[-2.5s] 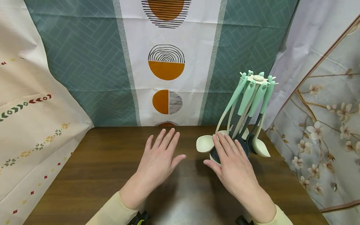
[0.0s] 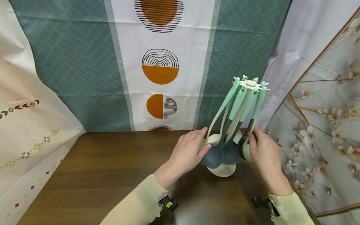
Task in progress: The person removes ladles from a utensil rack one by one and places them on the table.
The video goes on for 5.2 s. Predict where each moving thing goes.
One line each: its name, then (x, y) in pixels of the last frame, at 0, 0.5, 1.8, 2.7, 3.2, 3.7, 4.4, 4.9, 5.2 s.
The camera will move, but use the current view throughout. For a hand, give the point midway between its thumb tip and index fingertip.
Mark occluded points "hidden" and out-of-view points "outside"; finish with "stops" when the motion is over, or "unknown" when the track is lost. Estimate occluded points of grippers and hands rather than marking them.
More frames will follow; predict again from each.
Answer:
dark gray ladle with mint handle: (225, 129) (215, 127) (222, 123) (221, 122) (221, 122) (219, 120) stops
cream ladle with mint handle: (251, 128) (247, 130) (244, 135) (249, 131) stops
left hand: (207, 138) (205, 136) (216, 137) (215, 131) (217, 131) (215, 133) (213, 135) (211, 136) (210, 135)
right hand: (248, 134) (242, 138) (239, 140) (243, 138) stops

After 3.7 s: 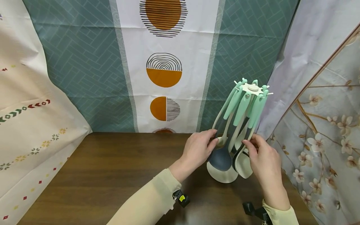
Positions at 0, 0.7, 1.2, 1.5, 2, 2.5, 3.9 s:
dark gray ladle with mint handle: (220, 124) (219, 123) (217, 124) (217, 123) (211, 123) (197, 125) (167, 131)
left hand: (217, 136) (214, 139) (211, 140) (211, 139) (205, 139) (193, 142) (164, 147)

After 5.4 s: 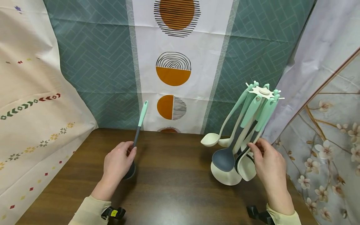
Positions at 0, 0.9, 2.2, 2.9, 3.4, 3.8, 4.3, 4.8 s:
dark gray ladle with mint handle: (138, 133) (126, 138) (93, 149) (83, 155) (76, 160) (75, 161) (75, 161) (79, 158)
left hand: (133, 148) (119, 152) (89, 160) (78, 168) (69, 172) (67, 173) (68, 173) (78, 162)

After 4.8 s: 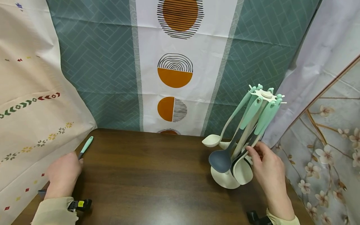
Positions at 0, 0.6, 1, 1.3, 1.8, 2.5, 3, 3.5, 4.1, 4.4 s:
dark gray ladle with mint handle: (79, 159) (77, 169) stops
left hand: (76, 163) (93, 153) (115, 147) (131, 140) (152, 137) (182, 137) (197, 137) (210, 136) (216, 135) (219, 135)

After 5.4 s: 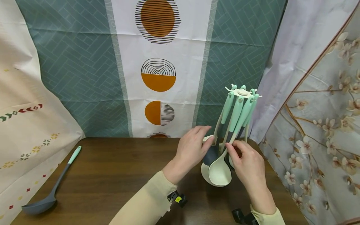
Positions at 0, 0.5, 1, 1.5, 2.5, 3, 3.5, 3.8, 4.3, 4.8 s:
left hand: (211, 133) (215, 135) (216, 136) (218, 137) (218, 137) (218, 138) (217, 138) stops

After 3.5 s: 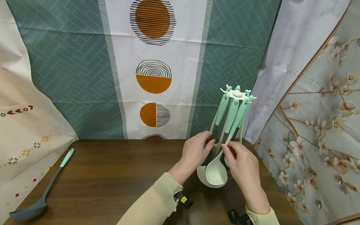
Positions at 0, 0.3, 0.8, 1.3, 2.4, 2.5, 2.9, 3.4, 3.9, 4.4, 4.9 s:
dark gray ladle with mint handle: (215, 131) (215, 131) (214, 131) (213, 130) (213, 129) (213, 129) (212, 129) (211, 128) (207, 128) (200, 129) (194, 130)
left hand: (212, 139) (212, 139) (211, 140) (211, 139) (211, 138) (211, 138) (210, 137) (209, 137) (205, 138) (198, 140) (192, 141)

